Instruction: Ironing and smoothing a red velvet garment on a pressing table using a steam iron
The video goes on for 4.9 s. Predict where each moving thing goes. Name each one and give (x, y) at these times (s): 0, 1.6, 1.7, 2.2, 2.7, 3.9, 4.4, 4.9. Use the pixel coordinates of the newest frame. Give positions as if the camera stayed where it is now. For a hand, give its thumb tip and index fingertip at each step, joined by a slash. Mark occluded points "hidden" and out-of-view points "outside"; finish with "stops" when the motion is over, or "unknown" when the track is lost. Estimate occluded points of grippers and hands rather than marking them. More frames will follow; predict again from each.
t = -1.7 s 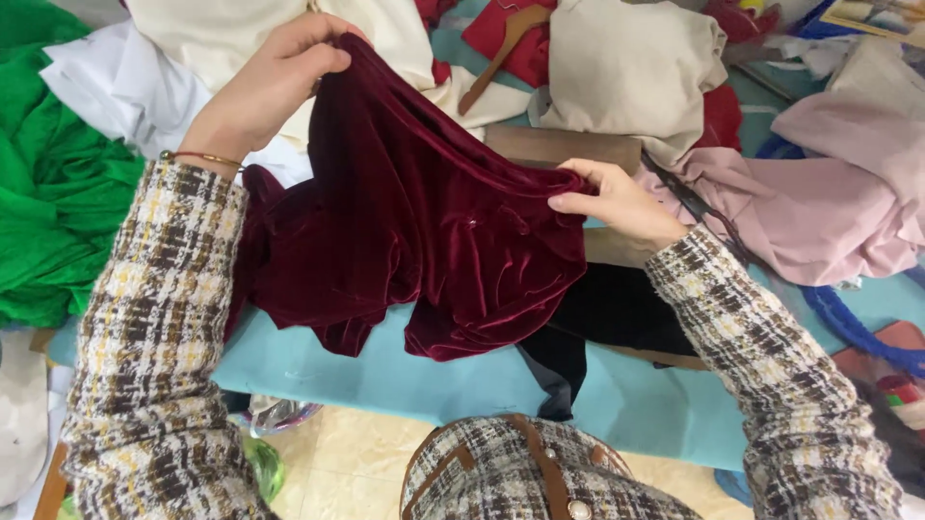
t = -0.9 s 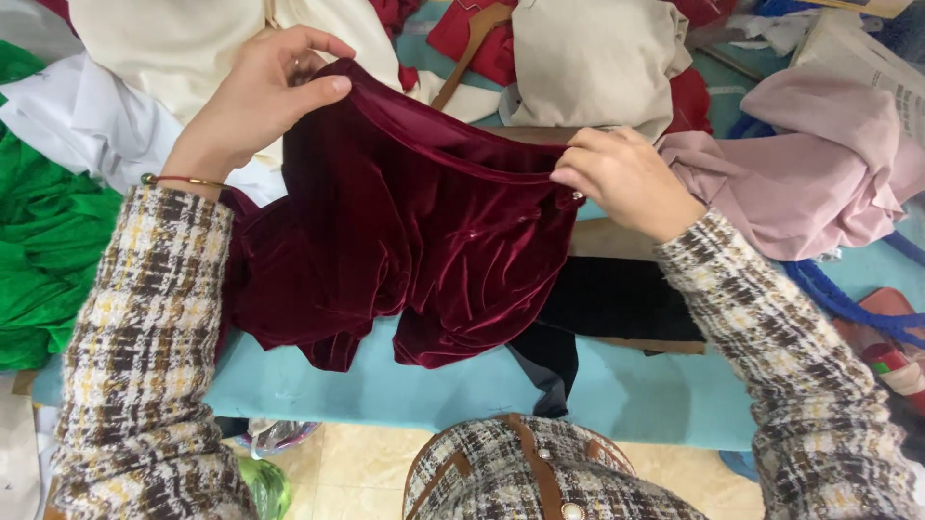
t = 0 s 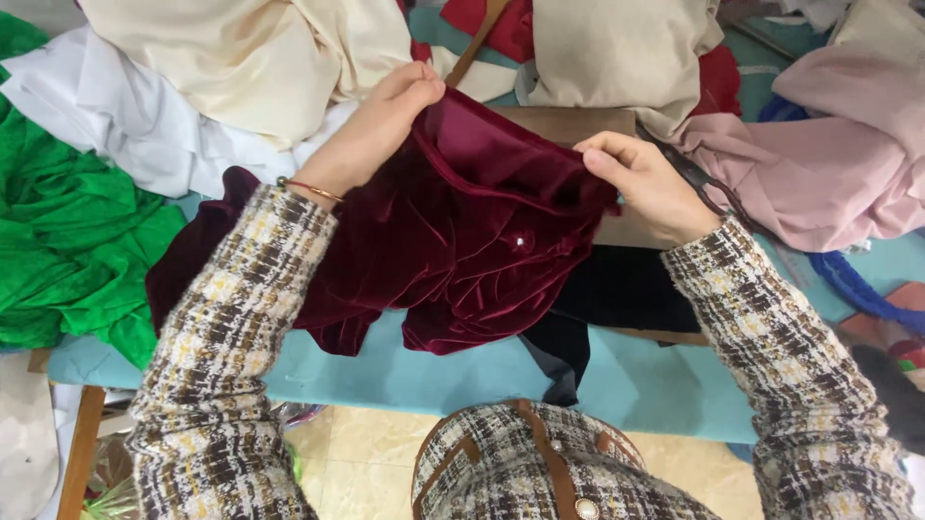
red velvet garment: (426, 238) (497, 226) (489, 230) (511, 222) (521, 168) (536, 210) (531, 198) (542, 198)
left hand: (439, 83)/(426, 102) (622, 314)/(611, 286) (598, 310)/(598, 292) (594, 123)/(586, 136) (727, 190)/(715, 200) (650, 328)/(667, 308) (637, 323)/(657, 306) (650, 327)/(661, 303)
right hand: (583, 154)/(573, 161) (693, 302)/(684, 275) (687, 277)/(676, 256) (708, 147)/(698, 135) (862, 150)/(846, 137) (717, 282)/(702, 279) (751, 283)/(732, 289) (724, 292)/(728, 275)

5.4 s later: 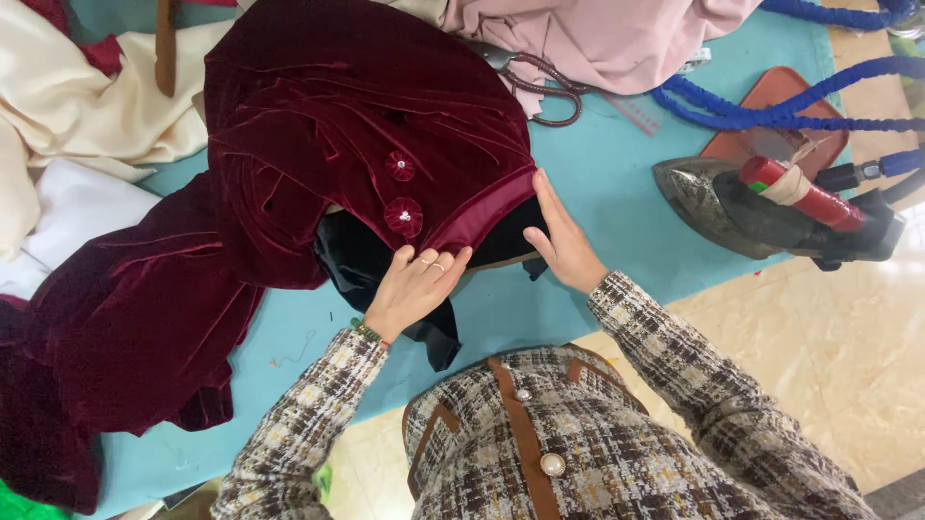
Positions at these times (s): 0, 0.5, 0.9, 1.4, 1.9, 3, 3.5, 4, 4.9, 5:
red velvet garment: (289, 202) (318, 183) (348, 157) (298, 201) (284, 212) (278, 214) (278, 207) (280, 206) (284, 208) (279, 201)
steam iron with red handle: (773, 209) (773, 209) (773, 209) (760, 208) (603, 224) (572, 232) (566, 235) (579, 233) (802, 224) (802, 224)
left hand: (467, 266)/(461, 255) (473, 270)/(482, 245) (474, 265)/(474, 242) (463, 264)/(466, 246) (443, 261)/(462, 247) (412, 281)/(431, 266) (406, 280)/(428, 265) (413, 278)/(427, 267) (451, 240)/(438, 235) (459, 198)/(453, 197)
right hand: (527, 226)/(533, 176) (599, 265)/(622, 220) (819, 265)/(902, 220) (739, 195)/(747, 147) (570, 243)/(602, 213) (528, 246)/(568, 218) (519, 253)/(556, 224) (528, 246)/(564, 216) (679, 169)/(698, 129) (586, 192)/(588, 154)

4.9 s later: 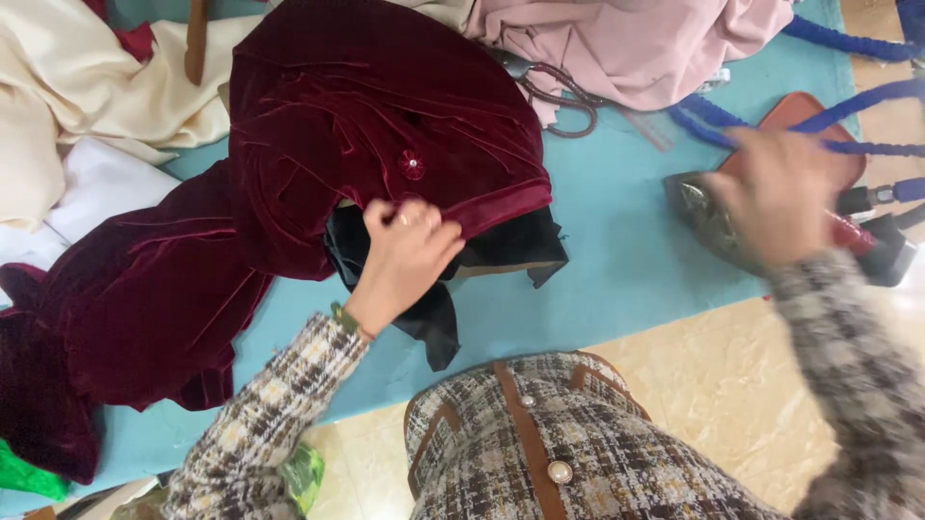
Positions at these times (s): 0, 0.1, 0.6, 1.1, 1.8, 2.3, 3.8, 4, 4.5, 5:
red velvet garment: (303, 195) (300, 187) (242, 172) (174, 292) (75, 402) (120, 362) outside outside (46, 492) (73, 453)
left hand: (464, 239)/(452, 233) (477, 197)/(470, 196) (384, 32)/(369, 74) (199, 198)/(153, 223) outside outside outside outside outside outside
right hand: (695, 184)/(717, 146) (602, 200)/(605, 163) (523, 67)/(521, 86) (365, 159)/(382, 160) (45, 198)/outside (65, 151)/outside outside outside outside (11, 327)/outside

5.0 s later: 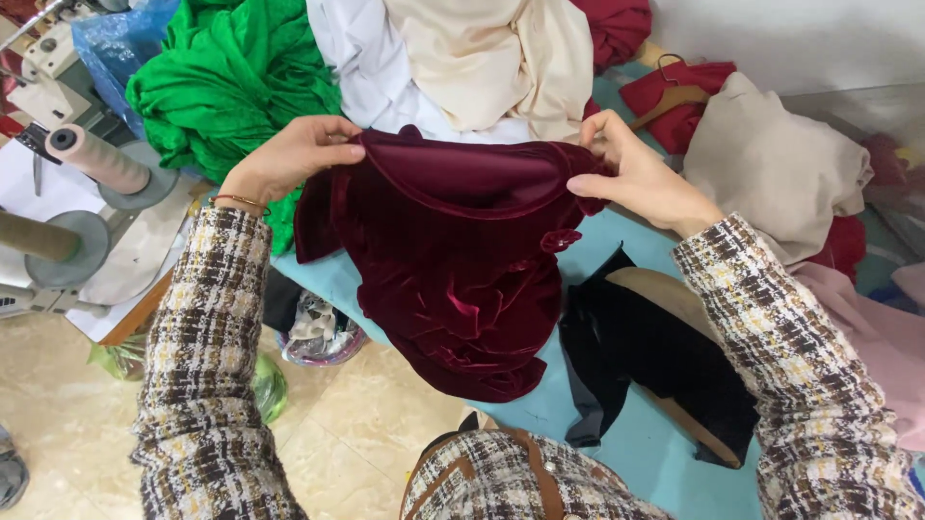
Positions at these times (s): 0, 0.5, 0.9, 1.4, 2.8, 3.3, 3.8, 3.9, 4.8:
red velvet garment: (455, 253) (453, 251) (450, 259) (443, 250) (470, 156) (544, 137) (526, 158) (522, 167) (518, 206)
left hand: (367, 153)/(369, 136) (367, 119)/(368, 114) (368, 106)/(377, 112) (356, 102)/(353, 127) unknown
right hand: (566, 183)/(580, 143) (555, 192)/(560, 139) (533, 202)/(573, 199) (556, 181)/(570, 184) outside outside outside outside (755, 1)/(746, 30)

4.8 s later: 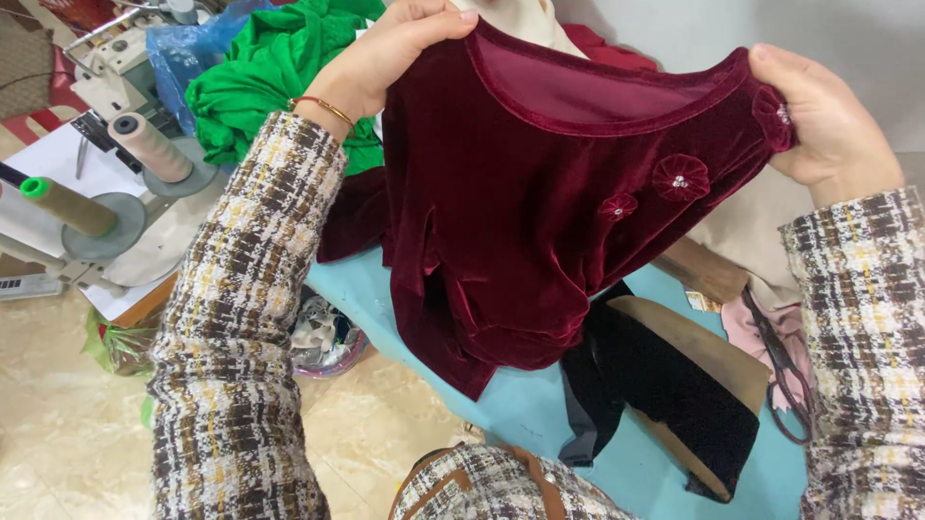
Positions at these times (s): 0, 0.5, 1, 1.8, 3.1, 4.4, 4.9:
red velvet garment: (535, 209) (479, 268) (478, 270) (550, 238) (611, 293) (636, 296) (630, 293)
left hand: (478, 21)/(440, 43) (483, 208)/(479, 194) (527, 239)/(521, 239) (587, 174)/(576, 178) (719, 420)/(725, 423) (691, 436)/(712, 424) (675, 417)/(687, 419)
right hand: (745, 56)/(738, 77) (609, 210)/(609, 207) (553, 233)/(542, 239) (672, 206)/(676, 214) (829, 440)/(838, 445) (755, 454)/(748, 471) (748, 455)/(773, 438)

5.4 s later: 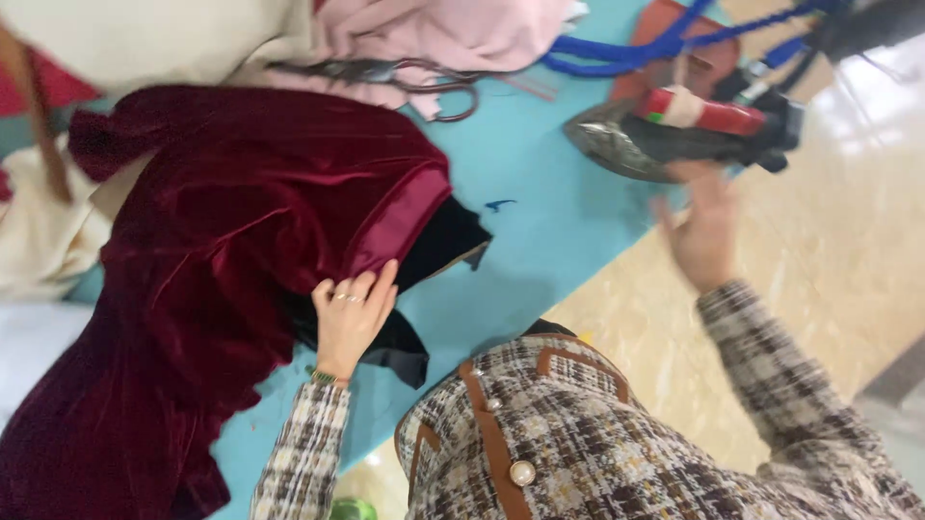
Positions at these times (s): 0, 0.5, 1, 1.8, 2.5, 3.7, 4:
red velvet garment: (231, 267) (230, 270) (204, 305) (199, 308) (216, 294) (203, 298) (208, 292)
steam iron with red handle: (679, 134) (671, 135) (604, 182) (517, 223) (675, 142) stops
left hand: (393, 286)/(393, 264) (386, 284)/(389, 262) (379, 289)/(384, 272) (376, 292)/(382, 274) (395, 296)/(388, 272) (393, 291)/(389, 268) (398, 307)/(383, 271)
right hand: (656, 199)/(670, 170) (669, 144)/(698, 93) (587, 173)/(596, 139) (507, 239)/(515, 194) (551, 134)/(559, 108) (463, 193)/(462, 193) (560, 160)/(559, 138)

